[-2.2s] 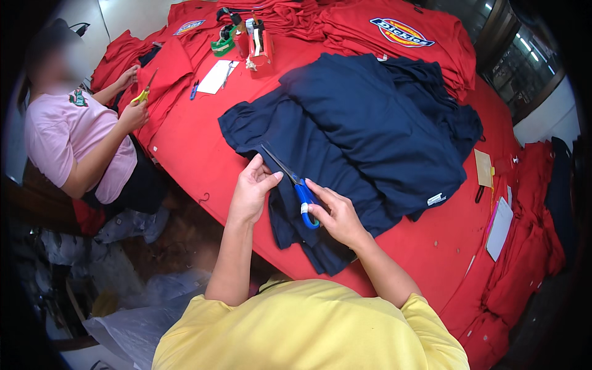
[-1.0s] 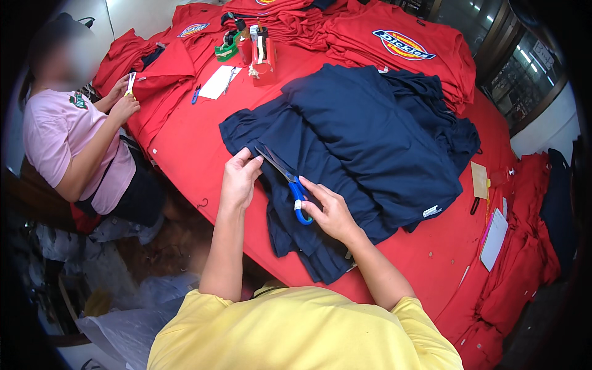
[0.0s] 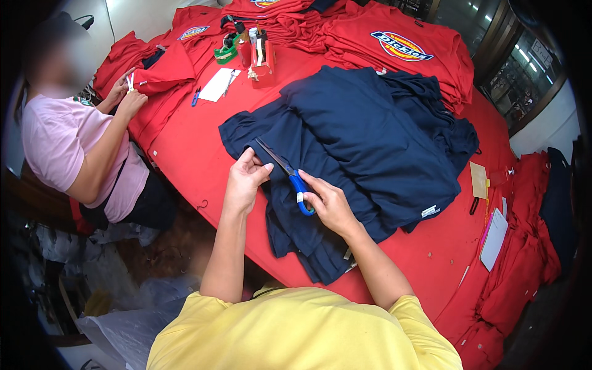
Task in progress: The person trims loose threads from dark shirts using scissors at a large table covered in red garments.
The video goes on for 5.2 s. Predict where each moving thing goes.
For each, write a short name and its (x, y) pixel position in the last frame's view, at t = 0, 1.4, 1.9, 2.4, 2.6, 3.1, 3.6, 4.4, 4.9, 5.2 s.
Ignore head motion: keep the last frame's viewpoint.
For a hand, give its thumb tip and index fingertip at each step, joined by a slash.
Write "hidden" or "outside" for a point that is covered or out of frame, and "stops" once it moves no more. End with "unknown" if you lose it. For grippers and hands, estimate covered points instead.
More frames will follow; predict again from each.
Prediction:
blue-handled scissors: (294, 177) (348, 193) (314, 235) (329, 253) (383, 255) (406, 263) (409, 265) (413, 268) (412, 272) (409, 273)
navy T-shirt: (301, 176) (297, 176) (302, 178) (299, 188) (302, 187) (303, 186) (300, 180) (374, 138) stops
navy T-shirt: hidden hidden hidden hidden hidden hidden hidden (309, 196) (312, 182) (311, 184)
left hand: (271, 163)/(270, 151) (237, 147)/(232, 129) (244, 187)/(242, 184) (245, 218)/(237, 203) (318, 224)/(309, 195) (214, 219)/(192, 212) (306, 294)/(292, 274) (290, 233)/(285, 225) (258, 141)/(251, 140) (249, 120)/(239, 109)
right hand: (305, 195)/(301, 171) (349, 220)/(355, 191) (328, 261)/(324, 235) (342, 280)/(339, 259) (394, 279)/(395, 262) (408, 277)/(408, 266) (325, 274)/(315, 265) (439, 215)/(442, 204) (420, 292)/(427, 272) (411, 292)/(416, 277)

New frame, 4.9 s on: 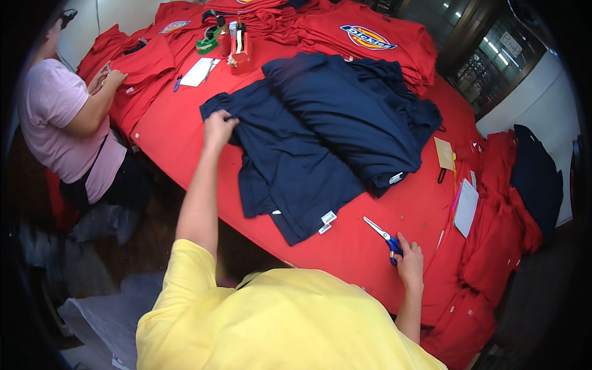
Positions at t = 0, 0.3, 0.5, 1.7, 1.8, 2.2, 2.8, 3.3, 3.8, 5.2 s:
blue-handled scissors: (388, 239) (385, 238) (371, 234) (323, 243) (336, 239) (331, 235) (316, 223) (322, 218) (328, 229) (334, 248)
left hand: (236, 119)/(228, 119) (228, 100)/(219, 90) (244, 142)/(238, 147) (278, 198)/(269, 205) (277, 198)/(271, 205) (295, 222)/(296, 208) (302, 184)/(293, 185) (304, 181)/(295, 188) (304, 188)/(306, 184) (295, 193)/(300, 195)
right hand: (399, 256)/(402, 237) (389, 256)/(392, 241) (368, 246)/(371, 230) (334, 252)/(326, 242) (343, 250)/(335, 241) (338, 248)/(334, 233) (321, 242)/(323, 220) (324, 236)/(328, 217) (332, 254)/(341, 229) (347, 263)/(342, 242)

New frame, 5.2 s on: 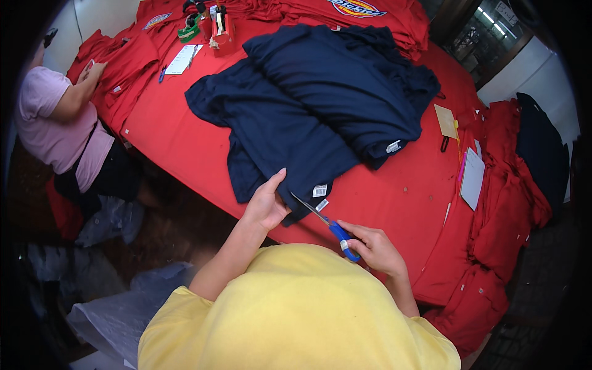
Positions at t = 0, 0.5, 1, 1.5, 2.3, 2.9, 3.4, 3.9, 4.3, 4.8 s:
blue-handled scissors: (333, 226) (332, 220) (322, 208) (318, 206) (311, 194) (300, 179) (305, 173) (300, 178) (297, 175) (292, 167)
navy T-shirt: (278, 134) (278, 131) (277, 128) (277, 125) (280, 123) (280, 119) stops
left hand: (285, 169)/(292, 171) (292, 178)/(294, 171) (294, 181)/(297, 168) (296, 184)/(295, 162) (285, 170)/(285, 150) (281, 163)/(281, 142) (272, 149)/(274, 141) (275, 155)/(276, 146) (275, 155)/(275, 141) (272, 151)/(270, 133)
right hand: (347, 241)/(341, 219) (342, 237)/(337, 215) (328, 233)/(332, 204) (326, 228)/(325, 202) (318, 214)/(317, 191) (310, 199)/(308, 174) (311, 197)/(311, 170) (309, 198)/(308, 173) (307, 195)/(305, 172) (300, 188)/(299, 165)

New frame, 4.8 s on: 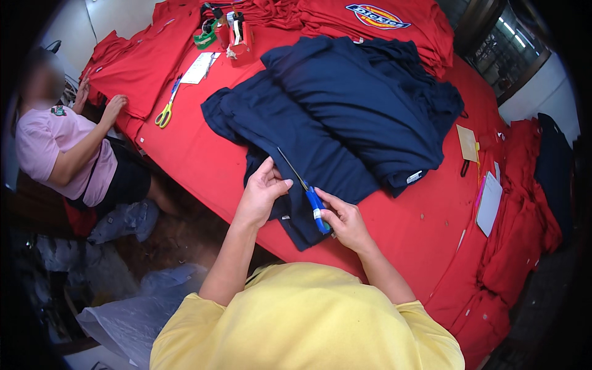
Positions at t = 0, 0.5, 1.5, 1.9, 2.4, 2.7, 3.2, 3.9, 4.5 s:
blue-handled scissors: (310, 192) (306, 184) (295, 169) (287, 160) (304, 159) (314, 173) (341, 178) (410, 231) (407, 232)
navy T-shirt: (298, 142) (297, 139) (294, 136) (291, 136) (288, 140) (286, 139) (287, 143) (294, 158) (290, 147)
left hand: (290, 176)/(290, 156) (284, 167)/(284, 149) (271, 152)/(271, 134) (268, 152)/(265, 132) (262, 148)/(267, 141) (230, 132)/(243, 126) (191, 108)/(189, 104) (278, 216)/(278, 213) (281, 174)/(278, 159)
right hand: (317, 214)/(318, 190) (315, 206)/(312, 184) (304, 190)/(302, 168) (298, 180)/(294, 161) (307, 183)/(309, 157) (315, 197)/(316, 171) (341, 200)/(343, 176) (420, 247)/(423, 232) (344, 164)/(349, 160)

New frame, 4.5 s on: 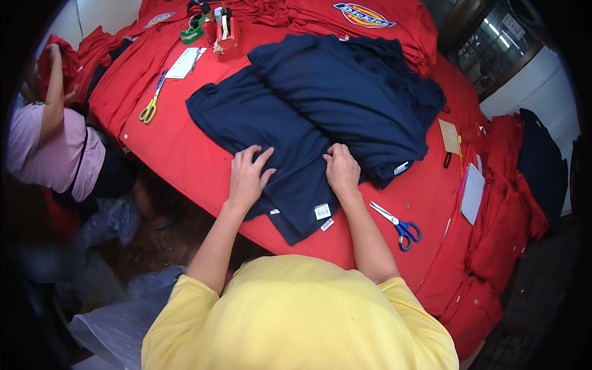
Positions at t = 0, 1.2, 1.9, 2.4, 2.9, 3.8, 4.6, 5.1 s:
navy T-shirt: (276, 141) (343, 104) (354, 85) (348, 102) (342, 104) (340, 95) (348, 96) (346, 98)
navy T-shirt: hidden (282, 148) (282, 148) (282, 148) (282, 148) (282, 148) (277, 149) (272, 142)
left hand: (267, 168)/(265, 153) (239, 169)/(236, 160) (303, 8)/(288, 15) (291, 37)/(292, 30) (352, 282)/outside (255, 211)/(256, 193) (251, 217)/(240, 220) (260, 220)/(249, 222)
right hand: (329, 157)/(334, 153) (416, 154)/(412, 152) (395, 132)/(407, 120) (431, 94)/(429, 96) (434, 95)/(434, 98) (392, 92)/(391, 93) (411, 70)/(412, 74) (285, 193)/(273, 176)

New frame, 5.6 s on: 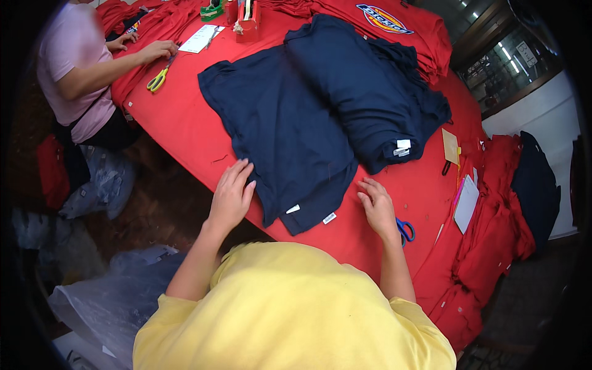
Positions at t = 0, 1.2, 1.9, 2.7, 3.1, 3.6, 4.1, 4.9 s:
blue-handled scissors: (402, 229) (402, 229) (402, 229) (395, 220) (395, 224) (303, 193) (300, 189) (295, 198)
navy T-shirt: (282, 129) (290, 133) (289, 134) (293, 130) (280, 117) stops
left hand: (257, 189)/(252, 172) (251, 181)/(242, 186) (257, 183)/(244, 182) (269, 160)/(280, 155) (248, 124)/(258, 126) (261, 150)/(264, 141) (271, 159)/(274, 148) (274, 172)/(275, 150)
right hand: (360, 195)/(362, 183) (519, 334)/(508, 354) (490, 358)/outside (395, 240)/(399, 222) (399, 241)/(404, 223) (314, 221)/(321, 193) (307, 215)/(314, 186) (303, 223)/(298, 199)

